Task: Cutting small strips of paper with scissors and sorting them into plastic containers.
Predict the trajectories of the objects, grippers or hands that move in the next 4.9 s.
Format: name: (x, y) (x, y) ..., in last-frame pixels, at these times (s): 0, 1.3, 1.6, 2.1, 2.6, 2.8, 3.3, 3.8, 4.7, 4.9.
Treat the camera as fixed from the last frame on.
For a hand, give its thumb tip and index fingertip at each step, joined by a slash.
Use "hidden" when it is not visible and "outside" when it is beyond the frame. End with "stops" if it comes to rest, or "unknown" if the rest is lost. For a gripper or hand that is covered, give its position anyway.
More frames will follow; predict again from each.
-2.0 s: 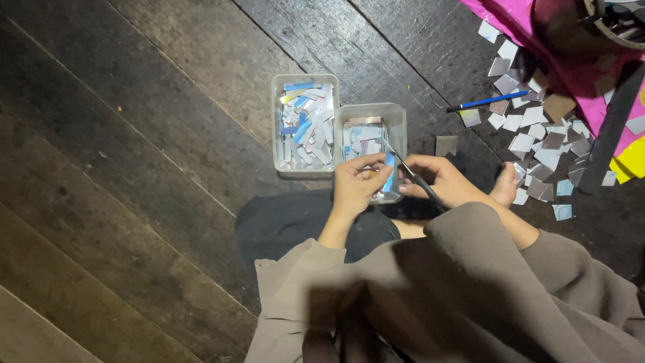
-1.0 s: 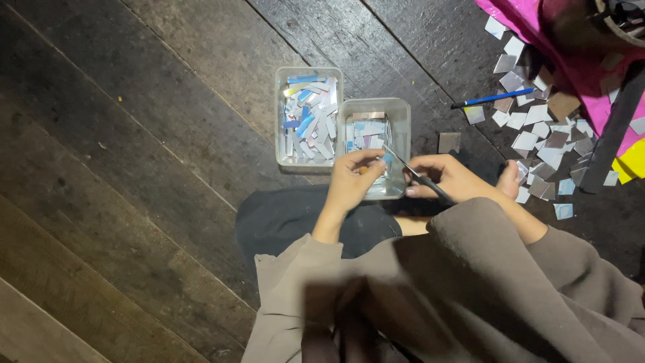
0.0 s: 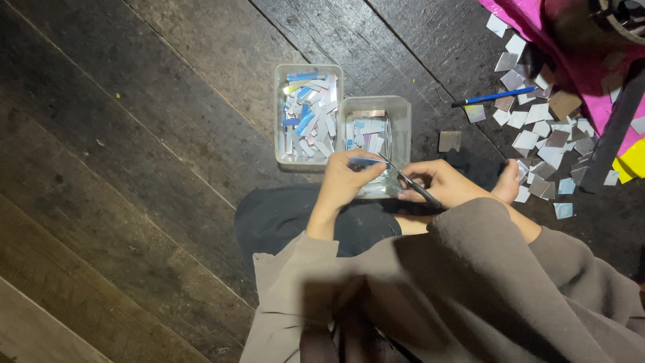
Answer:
black-handled scissors: (409, 180) (414, 171) (414, 172) (414, 175) (412, 180) (412, 180) (418, 171) (423, 167) (423, 162) (418, 169)
bright blue paper strip: (367, 162) (391, 170) (391, 172) (379, 161) (371, 168) (370, 168) (308, 121) (309, 132) stops
pale grey paper strip: hidden hidden hidden hidden hidden hidden hidden hidden (378, 150) (393, 166)
left hand: (385, 169)/(381, 164) (393, 171)/(387, 158) (393, 173)/(387, 160) (382, 164)/(383, 156) (379, 171)/(383, 165) (379, 172)/(382, 165) (325, 139)/(304, 117) (370, 154)/(370, 130) (386, 153)/(380, 141) (395, 164)/(389, 150)
right hand: (400, 198)/(397, 190) (402, 189)/(400, 178) (404, 190)/(401, 178) (409, 195)/(406, 187) (406, 196)/(403, 187) (407, 196)/(403, 188) (411, 188)/(409, 178) (412, 180)/(412, 168) (407, 175)/(406, 155) (402, 188)/(398, 172)

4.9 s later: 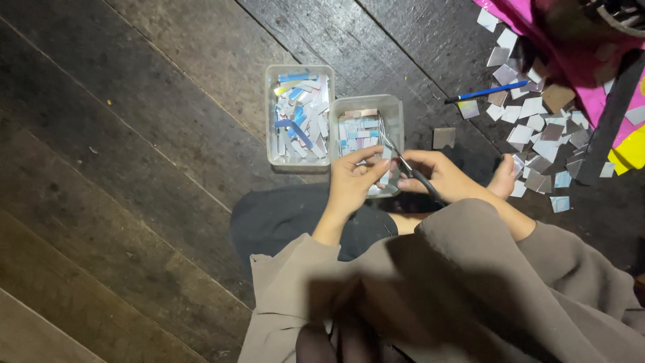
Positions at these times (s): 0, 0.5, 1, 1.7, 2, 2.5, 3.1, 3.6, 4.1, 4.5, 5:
black-handled scissors: (411, 168) (410, 169) (408, 180) (406, 182) (414, 169) (410, 172) (410, 178) (410, 182) (413, 174) (413, 170) (414, 168)
pale grey paper strip: (386, 165) (386, 167) (363, 166) (364, 156) (358, 152) (385, 168) (377, 162) (363, 167) (340, 160) (299, 136) (299, 136)
left hand: (388, 164)/(382, 149) (388, 165)/(384, 151) (376, 169)/(378, 163) (368, 158)/(362, 153) (364, 149)/(355, 139) (388, 168)/(381, 155) (380, 162)/(378, 157) (380, 171)/(379, 165) (358, 158)/(356, 152) (363, 150)/(366, 130) (359, 146)/(365, 135)
right hand: (395, 188)/(391, 172) (397, 185)/(391, 172) (402, 199)/(395, 191) (400, 202)/(394, 190) (405, 187)/(403, 176) (396, 188)/(392, 175) (401, 192)/(396, 183) (402, 199)/(397, 190) (402, 188)/(400, 178) (399, 182)/(398, 166) (400, 178)/(400, 164)

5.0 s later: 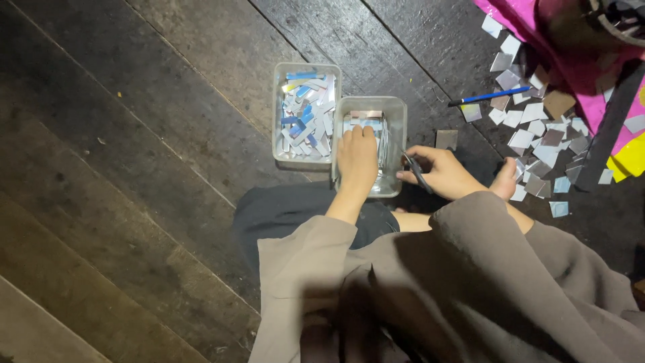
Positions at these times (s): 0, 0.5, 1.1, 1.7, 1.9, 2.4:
black-handled scissors: (415, 168) (416, 165) (415, 168) (413, 178) (412, 179) (410, 183)
light blue and white paper strip: hidden (392, 158) (390, 163) (372, 162) (367, 163) (367, 155)
left hand: (361, 147)/(368, 136) (392, 156)/(388, 144) (391, 159)/(388, 148) (382, 161)/(381, 158) (383, 166)/(382, 162) (378, 162)/(368, 158)
right hand: (401, 179)/(402, 165) (402, 181)/(400, 166) (402, 183)/(400, 171) (402, 194)/(397, 185) (402, 195)/(394, 185) (399, 199)/(394, 188)

